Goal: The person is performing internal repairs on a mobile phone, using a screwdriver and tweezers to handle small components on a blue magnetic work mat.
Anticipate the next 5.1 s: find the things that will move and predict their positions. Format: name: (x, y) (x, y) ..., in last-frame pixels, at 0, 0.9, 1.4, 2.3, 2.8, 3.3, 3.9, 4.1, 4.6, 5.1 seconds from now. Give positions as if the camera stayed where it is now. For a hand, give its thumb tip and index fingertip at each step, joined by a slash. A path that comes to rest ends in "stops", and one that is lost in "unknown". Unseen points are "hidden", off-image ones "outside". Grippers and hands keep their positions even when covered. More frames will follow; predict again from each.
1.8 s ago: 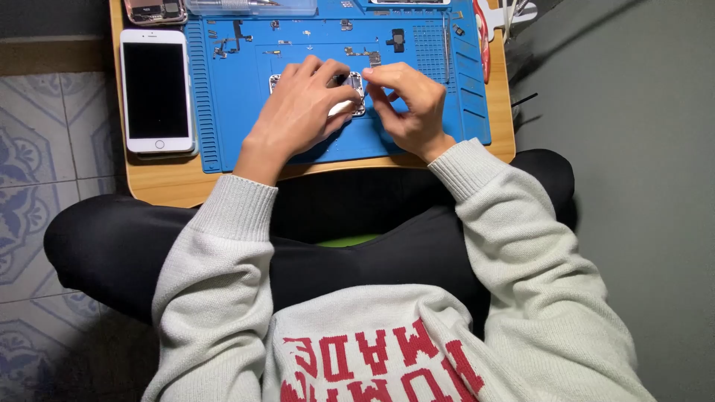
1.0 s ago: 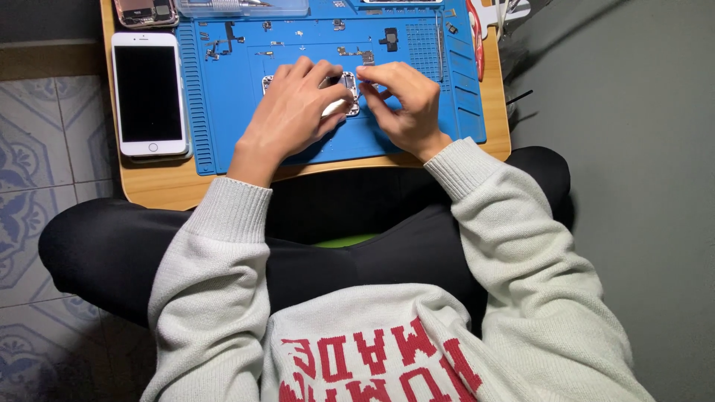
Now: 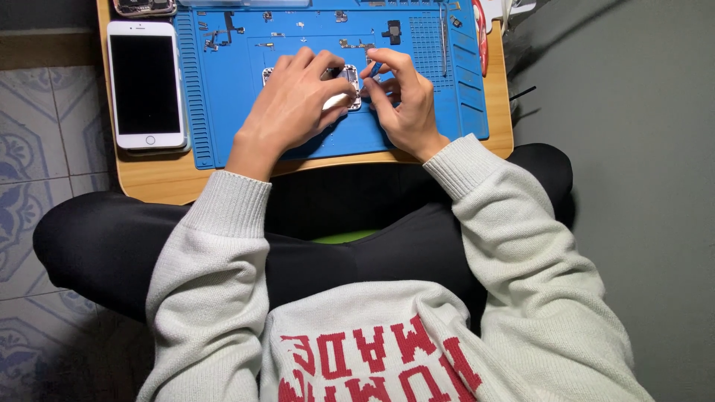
small blue screwdriver: (372, 71) (392, 64) (392, 63) (392, 65) (392, 64) (394, 63) (375, 73) stops
left hand: (348, 102)/(347, 94) (364, 89)/(360, 86) (364, 90)/(362, 88) (362, 90)/(360, 91) (362, 90)/(360, 91) (364, 96)/(349, 91) (352, 104)/(346, 100) stops
right hand: (367, 78)/(370, 54) (384, 67)/(405, 40) (385, 66)/(407, 39) (386, 68)/(406, 42) (385, 68)/(407, 40) (388, 65)/(409, 40) (367, 78)/(373, 60) (366, 78)/(370, 59) stops

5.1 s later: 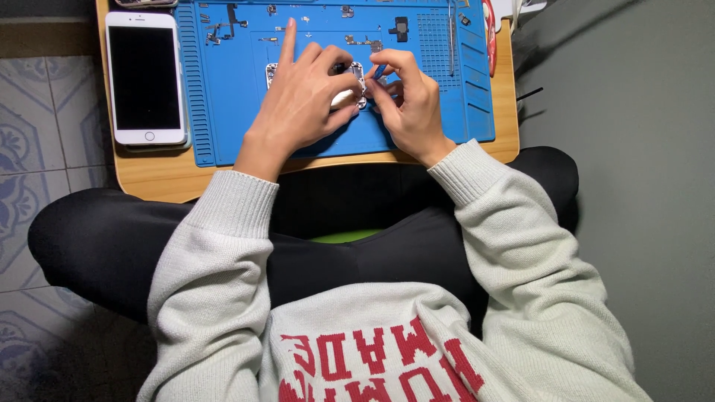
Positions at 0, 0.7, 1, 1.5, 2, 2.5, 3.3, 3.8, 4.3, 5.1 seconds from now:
small blue screwdriver: (378, 74) (373, 79) (369, 80) (373, 79) (367, 77) (367, 77) (374, 75) (384, 71) (395, 67) (401, 66)
left hand: (359, 103)/(351, 96) (356, 102)/(348, 93) (356, 101)/(351, 93) (356, 104)/(354, 89) (356, 106)/(356, 92) (358, 106)/(354, 92) (358, 106)/(355, 89) (358, 107)/(352, 95) (360, 111)/(354, 98) (376, 98)/(364, 94)
right hand: (369, 78)/(373, 60) (364, 83)/(366, 69) (363, 83)/(361, 67) (365, 78)/(362, 60) (366, 78)/(363, 63) (368, 76)/(363, 63) (366, 82)/(372, 49) (375, 77)/(380, 48) (385, 70)/(396, 41) (388, 68)/(405, 46)

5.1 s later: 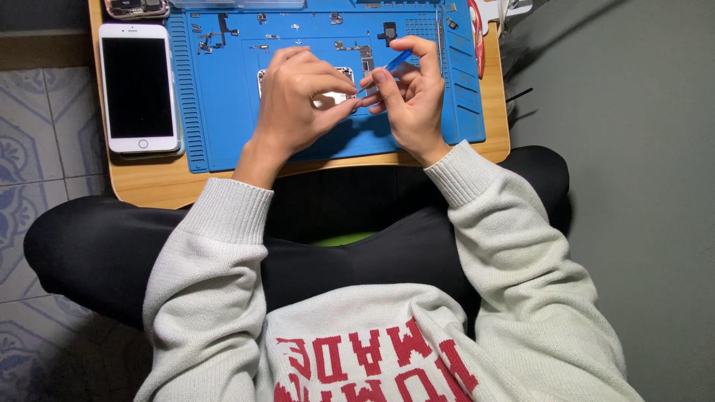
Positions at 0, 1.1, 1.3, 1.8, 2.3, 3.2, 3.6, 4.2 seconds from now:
left hand: (365, 100)/(353, 97) (362, 90)/(353, 96) (362, 91)/(353, 96) (363, 94)/(356, 95) (363, 95)/(356, 98) (369, 104)/(371, 104) stops
right hand: (375, 70)/(391, 49) (381, 67)/(398, 42) (380, 67)/(397, 42) (383, 66)/(399, 42) (379, 68)/(416, 28) (379, 74)/(415, 47) stops

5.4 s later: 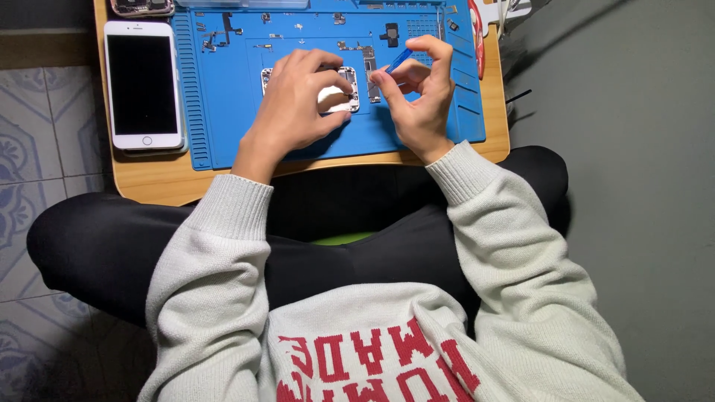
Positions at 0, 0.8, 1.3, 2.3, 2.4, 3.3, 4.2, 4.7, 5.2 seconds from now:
small blue screwdriver: (392, 66) (372, 72) (372, 72) (368, 76) (368, 76) (358, 84) (359, 82) (359, 79) (353, 82)
right hand: (375, 71)/(408, 48) (358, 81)/(381, 58) (358, 81)/(380, 60) (355, 84)/(374, 64) (354, 84)/(373, 64) (352, 88)/(353, 73) (349, 81)/(355, 73) (355, 75)/(356, 68) (356, 78)/(349, 72)

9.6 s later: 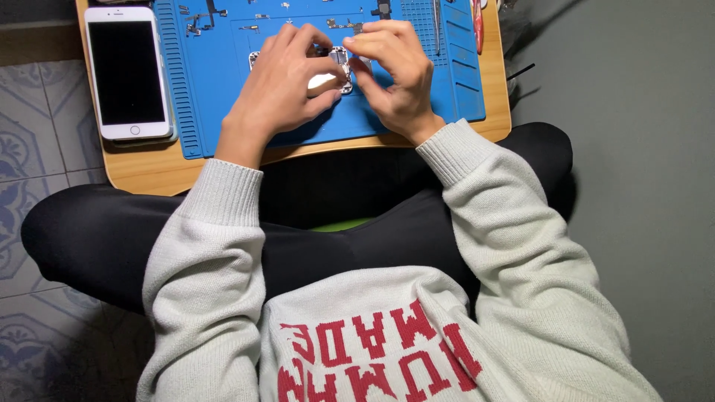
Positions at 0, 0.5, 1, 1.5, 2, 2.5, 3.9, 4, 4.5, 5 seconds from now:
small blue screwdriver: (350, 59) (353, 58) (354, 58) (391, 37) (419, 7) outside outside outside outside outside
left hand: (340, 90)/(339, 80) (337, 90)/(341, 83) (336, 89)/(341, 84) (332, 89)/(337, 73) (339, 91)/(341, 88) (337, 93)/(347, 88) (333, 99)/(351, 82) (345, 80)/(357, 70) (177, 39)/outside (124, 42)/(118, 56)
right hand: (352, 56)/(347, 45) (353, 48)/(351, 38) (351, 47)/(354, 44) (403, 23)/(406, 8) (430, 5)/outside outside outside outside outside outside

